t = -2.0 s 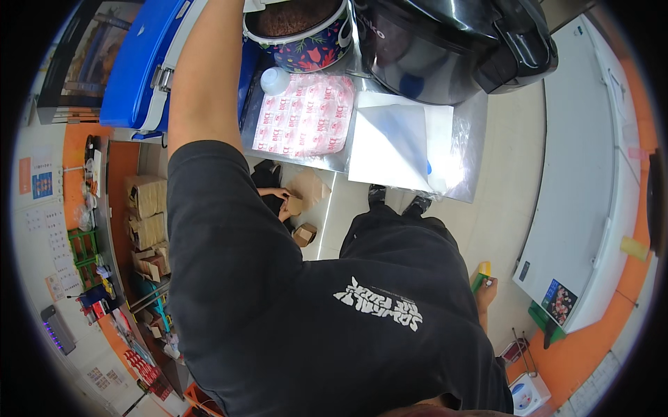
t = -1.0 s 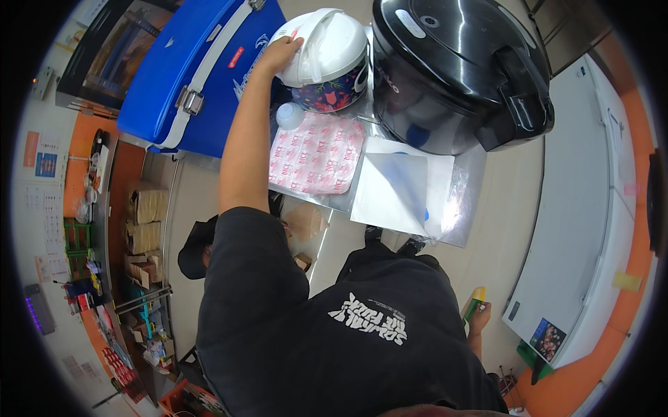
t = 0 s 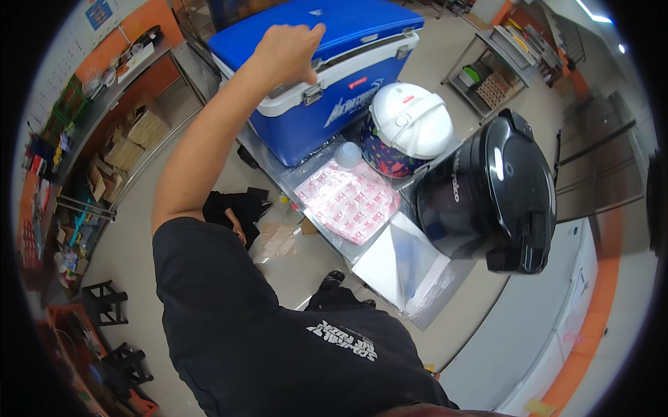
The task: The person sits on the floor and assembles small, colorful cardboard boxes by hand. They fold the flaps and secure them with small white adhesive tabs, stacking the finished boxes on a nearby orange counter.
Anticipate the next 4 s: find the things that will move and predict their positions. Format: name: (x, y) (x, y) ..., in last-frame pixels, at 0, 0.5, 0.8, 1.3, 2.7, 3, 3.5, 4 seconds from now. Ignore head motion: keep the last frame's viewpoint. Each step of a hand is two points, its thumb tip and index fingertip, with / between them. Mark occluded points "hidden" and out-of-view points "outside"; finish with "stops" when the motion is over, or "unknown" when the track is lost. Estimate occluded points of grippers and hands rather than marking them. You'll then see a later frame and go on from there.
blue cooler lid: (326, 21) outside (341, 15) (290, 10) stops
yellow, green and orange cardboard food box: (430, 369) (444, 366) (452, 363) (460, 368) outside outside outside hidden
small white glue tube: hidden hidden hidden (475, 385) outside outside outside hidden
left hand: (306, 68)/(310, 37) (292, 8)/outside (310, 55)/(317, 24) (473, 358)/(485, 351) outside outside outside unknown
right hand: (427, 374)/(432, 374) (447, 361)/(449, 364) (455, 363)/(464, 364) (472, 380)/(474, 379) outside outside outside unknown

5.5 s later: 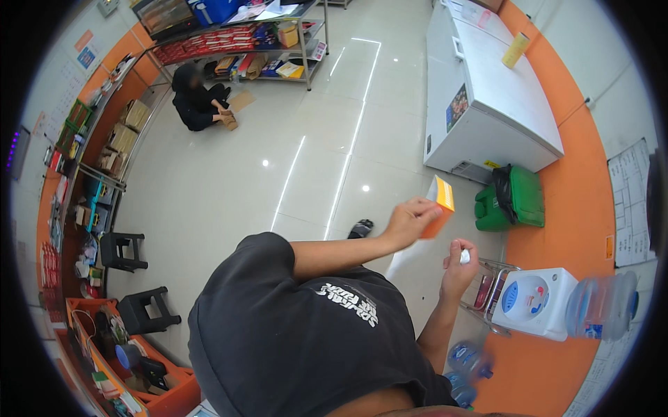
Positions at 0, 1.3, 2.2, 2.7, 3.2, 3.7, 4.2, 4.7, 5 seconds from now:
yellow, green and orange cardboard food box: (430, 221) (222, 126) (172, 120) (139, 165) (111, 229) (88, 251) (79, 269) (69, 286) (69, 306)
small white glue tube: (464, 256) (244, 136) (171, 143) (141, 148) (118, 194) (97, 226) (83, 252) (74, 273) (66, 281)
left hand: (439, 215)/(441, 208) (235, 149)/(232, 137) (175, 118)/(177, 119) (137, 168)/(142, 166) (92, 231)/(101, 218) (88, 248)/(88, 245) (73, 264)/(80, 264) (72, 284)/(73, 285) (75, 298)/(76, 299)
right hand: (455, 242)/(453, 240) (240, 124)/(242, 131) (174, 105)/(175, 107) (133, 154)/(137, 158) (113, 200)/(110, 199) (93, 233)/(94, 231) (83, 260)/(82, 258) (68, 271)/(70, 270) (66, 289)/(66, 287)

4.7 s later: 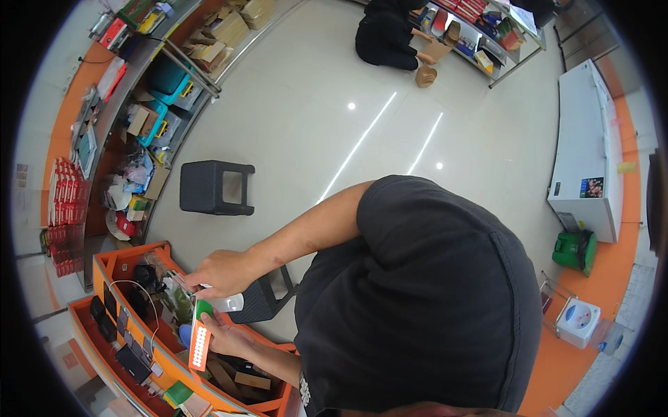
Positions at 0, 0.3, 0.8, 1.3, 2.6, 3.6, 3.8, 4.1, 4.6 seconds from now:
yellow, green and orange cardboard food box: (202, 328) (199, 362) (219, 377) (184, 379) (183, 362) (188, 366) (191, 371) (201, 379) (202, 379)
small white glue tube: (234, 302) (196, 322) (186, 350) (156, 345) (161, 318) (172, 356) (176, 361) (175, 369) (178, 372)
left hand: (201, 315)/(199, 310) (207, 339)/(202, 335) (219, 356)/(213, 353) (178, 357)/(177, 355) (165, 331)/(170, 333) (182, 381)/(184, 376) (189, 386)/(189, 381) (195, 381)/(196, 382) (193, 379)/(193, 380)
right hand: (206, 300)/(207, 293) (200, 340)/(194, 332) (189, 362)/(188, 358) (157, 355)/(157, 353) (165, 328)/(166, 328) (174, 360)/(171, 364) (179, 367)/(176, 373) (183, 380)/(183, 379) (187, 384)/(187, 384)

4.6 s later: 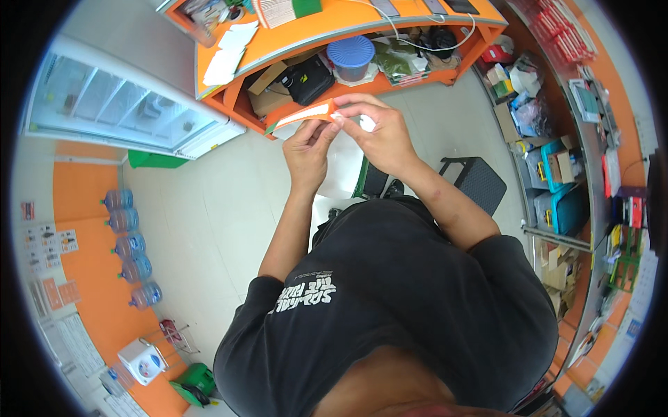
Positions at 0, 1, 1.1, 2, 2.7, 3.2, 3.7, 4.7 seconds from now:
yellow, green and orange cardboard food box: (334, 151) (365, 130) (365, 131) (374, 108) (384, 79) (373, 76) (361, 76) (349, 130)
small white glue tube: (366, 123) (363, 73) (359, 74) (390, 125) (401, 111) (397, 106) (388, 106) (392, 83)
left hand: (339, 124)/(335, 115) (266, 117)/(288, 93) (293, 119)/(307, 90) (344, 102)/(341, 109) (366, 97)/(365, 96) (356, 95)/(357, 96) (354, 100)/(356, 102) (319, 83)/(332, 86)
right hand: (340, 121)/(338, 114) (351, 76)/(352, 75) (348, 80)/(348, 78) (375, 115)/(376, 110) (381, 102)/(382, 96) (377, 100)/(377, 94) (367, 103)/(368, 97) (376, 72)/(374, 66)

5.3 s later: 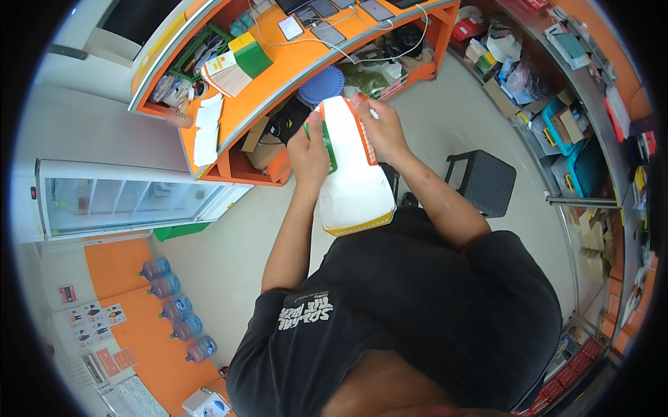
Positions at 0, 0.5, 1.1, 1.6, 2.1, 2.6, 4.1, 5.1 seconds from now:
yellow, green and orange cardboard food box: (350, 170) (408, 135) (379, 98) (237, 49) (229, 58) (230, 63) hidden (225, 55)
small white glue tube: (374, 114) (416, 96) (333, 56) (276, 39) (250, 37) hidden (370, 139) (226, 117)
left hand: (315, 115)/(327, 131) (366, 84)/(375, 112) (321, 79)/(332, 71) (204, 40)/(221, 39) (208, 63)/(206, 67) (212, 71)/(207, 71) (211, 130)/(204, 131) (210, 144)/(210, 147)
right hand: (350, 103)/(354, 120) (400, 78)/(405, 100) (413, 100)/(393, 118) (279, 64)/(253, 37) (251, 52)/(236, 39) (238, 61)/(238, 49) (364, 130)/(365, 133) (220, 124)/(216, 124)

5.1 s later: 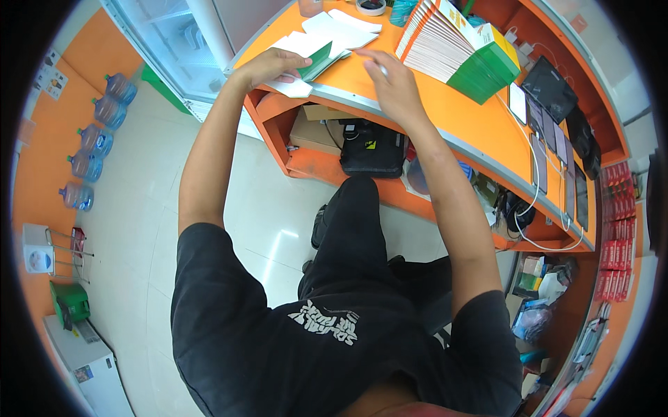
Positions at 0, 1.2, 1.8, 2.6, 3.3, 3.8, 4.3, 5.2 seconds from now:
small white glue tube: (383, 71) (458, 185) (473, 272) (452, 241) hidden hidden (450, 246) (457, 241)
yellow, green and orange cardboard food box: (313, 57) (396, 167) (446, 253) (425, 234) (415, 234) (411, 229) (408, 240) (431, 190)
left hand: (311, 63)/(302, 64) (386, 138)/(381, 123) (459, 248)/(460, 241) (438, 224)/(437, 223) (434, 223)/(432, 222) (438, 228)/(435, 225) (439, 240)/(434, 238) (435, 204)/(434, 197)
right hand: (367, 65)/(359, 56) (438, 163)/(440, 156) (466, 256)/(472, 253) (441, 235)/(443, 228) (446, 235)/(449, 230) (441, 242)/(444, 239) (439, 252)/(441, 244) (457, 231)/(459, 228)

